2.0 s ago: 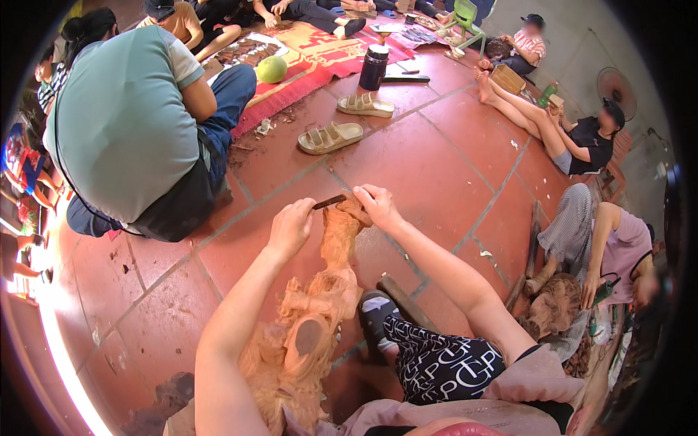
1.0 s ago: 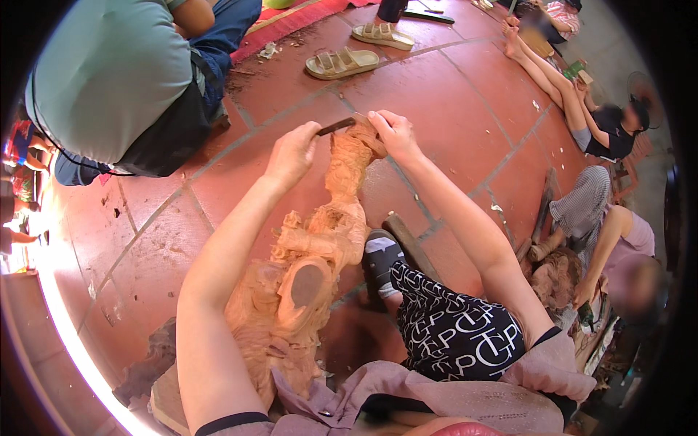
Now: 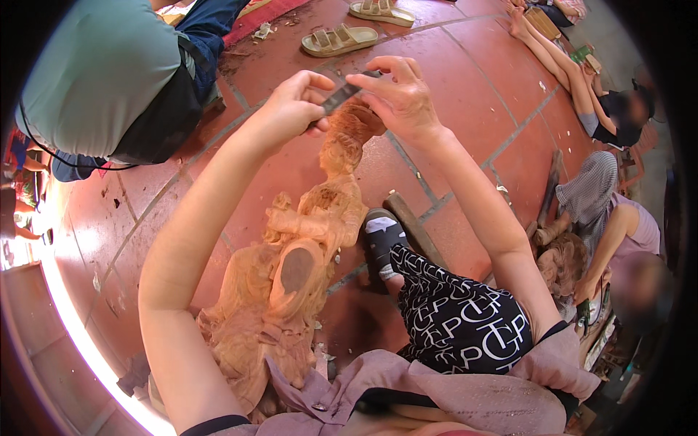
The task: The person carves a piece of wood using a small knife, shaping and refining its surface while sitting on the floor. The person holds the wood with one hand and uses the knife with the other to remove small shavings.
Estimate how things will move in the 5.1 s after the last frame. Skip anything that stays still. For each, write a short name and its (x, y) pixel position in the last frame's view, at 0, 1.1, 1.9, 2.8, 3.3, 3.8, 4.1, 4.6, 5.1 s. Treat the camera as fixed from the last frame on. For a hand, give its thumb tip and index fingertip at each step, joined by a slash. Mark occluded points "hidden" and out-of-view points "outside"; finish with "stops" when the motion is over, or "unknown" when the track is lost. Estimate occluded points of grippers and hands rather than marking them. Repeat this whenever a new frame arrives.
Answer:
small flat metal carving knife: (344, 94) (324, 99) (333, 97) (323, 88) (295, 103) (334, 95) (354, 90) (352, 80) (342, 69)
left hand: (323, 105)/(330, 92) (332, 107)/(341, 100) (332, 101)/(341, 96) (343, 93)/(338, 94) (296, 100)/(295, 100) (341, 103)/(341, 97) (356, 105)/(355, 102) (352, 97)/(352, 94) (352, 85)/(352, 82)
right hand: (367, 90)/(362, 78) (390, 99)/(379, 102) (389, 99)/(378, 102) (385, 99)/(374, 103) (385, 100)/(374, 103) (381, 101)/(371, 105) (380, 101)/(372, 105) (380, 101)/(371, 105) (387, 97)/(380, 93)

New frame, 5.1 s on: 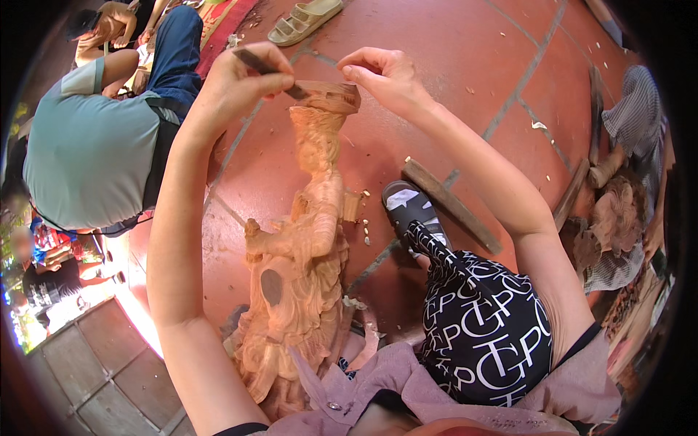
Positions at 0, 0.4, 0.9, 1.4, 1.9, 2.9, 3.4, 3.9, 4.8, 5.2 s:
small flat metal carving knife: (270, 73) (276, 61) (265, 94) (252, 94) (278, 100) (274, 97) (276, 109) (272, 95) (282, 100) (282, 99)
left hand: (289, 82)/(287, 79) (291, 55)/(290, 62) (263, 85)/(273, 87) (237, 86)/(242, 88) (255, 92)/(260, 94) (272, 85)/(273, 87) (272, 100)/(285, 101) (264, 83)/(276, 88) (275, 88)/(285, 93) (269, 86)/(279, 91)
right hand: (345, 71)/(340, 68) (310, 88)/(305, 77) (298, 95)/(283, 90) (310, 56)/(312, 57) (335, 70)/(334, 80) stops

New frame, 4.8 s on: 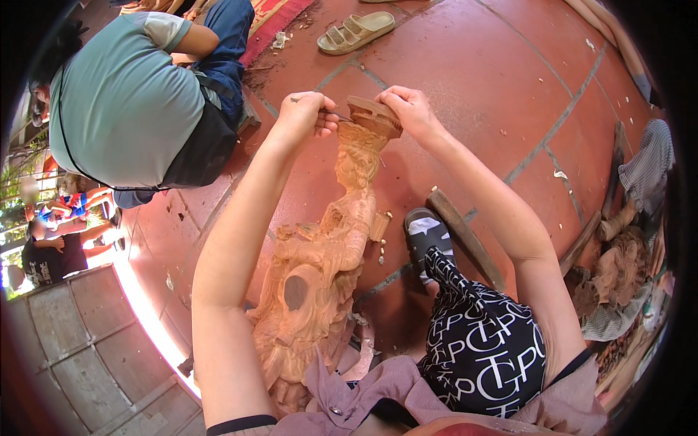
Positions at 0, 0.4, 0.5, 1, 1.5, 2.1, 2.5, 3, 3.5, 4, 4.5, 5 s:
small flat metal carving knife: (326, 111) (327, 111) (317, 102) (324, 117) (330, 119) (310, 109) (321, 108) (331, 111) (311, 98) (330, 112) (316, 93) (317, 97)
left hand: (321, 98)/(330, 105) (317, 96)/(326, 103) (307, 86)/(315, 94) (319, 103)/(325, 109) (322, 107)/(332, 115) (312, 97)/(319, 107) (319, 99)/(330, 108) (323, 94)/(334, 103) (311, 89)/(319, 100) (329, 101)/(335, 109) (308, 76)/(313, 86) (314, 83)/(319, 91)

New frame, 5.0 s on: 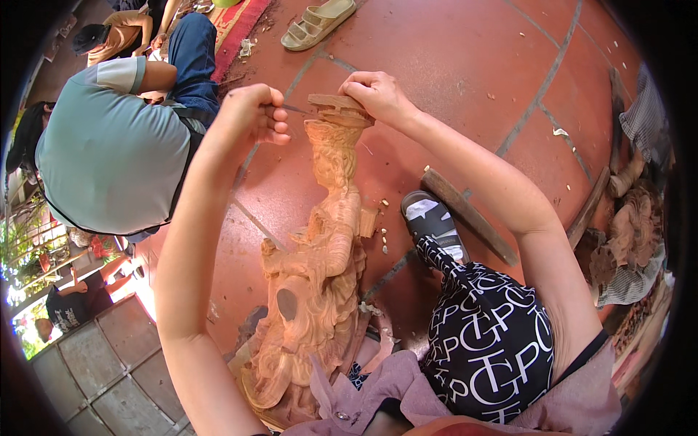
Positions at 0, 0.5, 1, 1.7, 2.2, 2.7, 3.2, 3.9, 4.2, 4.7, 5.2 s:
small flat metal carving knife: (277, 105) (300, 121) (349, 192) (330, 105) (365, 131) (381, 146) (381, 150) (390, 143) (380, 146) (392, 148) (402, 145)
left hand: (271, 92)/(278, 99) (290, 108)/(297, 116) (354, 245)/(350, 221) (341, 279)/(346, 250) (331, 283)/(340, 266) (326, 281)/(337, 271) stops
right hand: (346, 85)/(343, 93) (340, 88)/(339, 98) (351, 201)/(327, 180) (321, 108)/(321, 106) (352, 127)/(348, 119) (376, 147)/(370, 144) (380, 151)/(371, 147) (388, 150)/(377, 147) (377, 150)/(368, 146) (392, 153)/(381, 149) (406, 155)/(390, 151)

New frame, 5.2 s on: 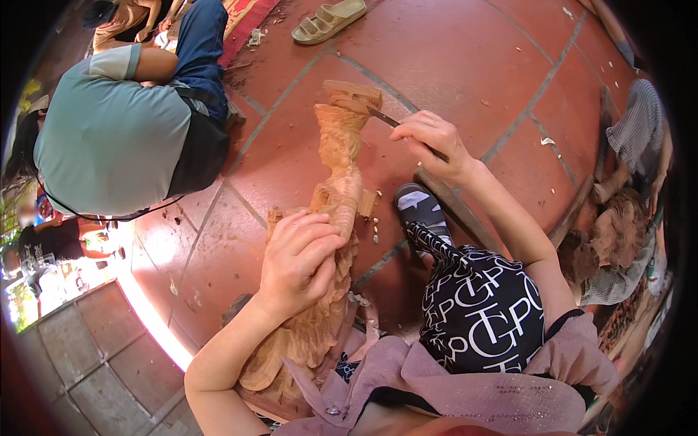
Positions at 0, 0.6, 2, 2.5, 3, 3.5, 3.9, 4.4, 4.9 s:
small flat metal carving knife: (407, 133) (383, 130) (387, 130) (383, 128) (382, 129) (379, 130) (401, 142) (387, 127) (370, 125)
right hand: (409, 143)/(396, 137) (387, 134)/(377, 129) (383, 132)/(378, 131) (378, 128)/(371, 127) (373, 128)/(371, 128) (372, 129)/(372, 129) (396, 144)/(383, 142) (379, 120)/(374, 123) (367, 121)/(362, 119)

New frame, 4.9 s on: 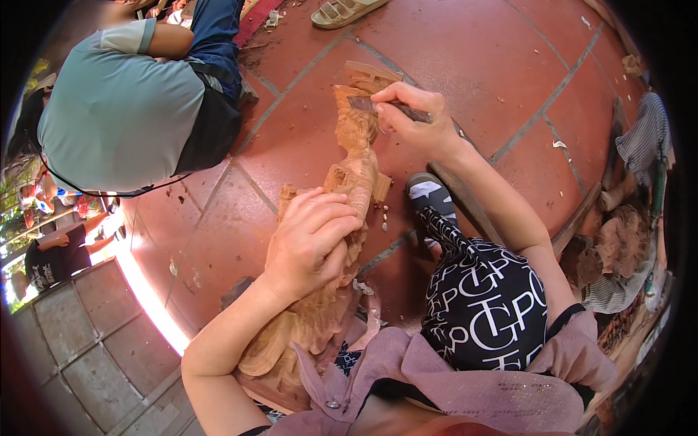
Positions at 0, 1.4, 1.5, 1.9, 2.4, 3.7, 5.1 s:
small flat metal carving knife: (389, 109) (414, 130) (402, 124) (403, 128) (411, 130) (412, 137) (411, 109)
right hand: (386, 105)/(381, 103) (409, 129)/(403, 127) (401, 127)/(394, 123) (401, 129)/(395, 124) (407, 132)/(401, 128) (411, 142)/(405, 134) (404, 111)/(394, 105)

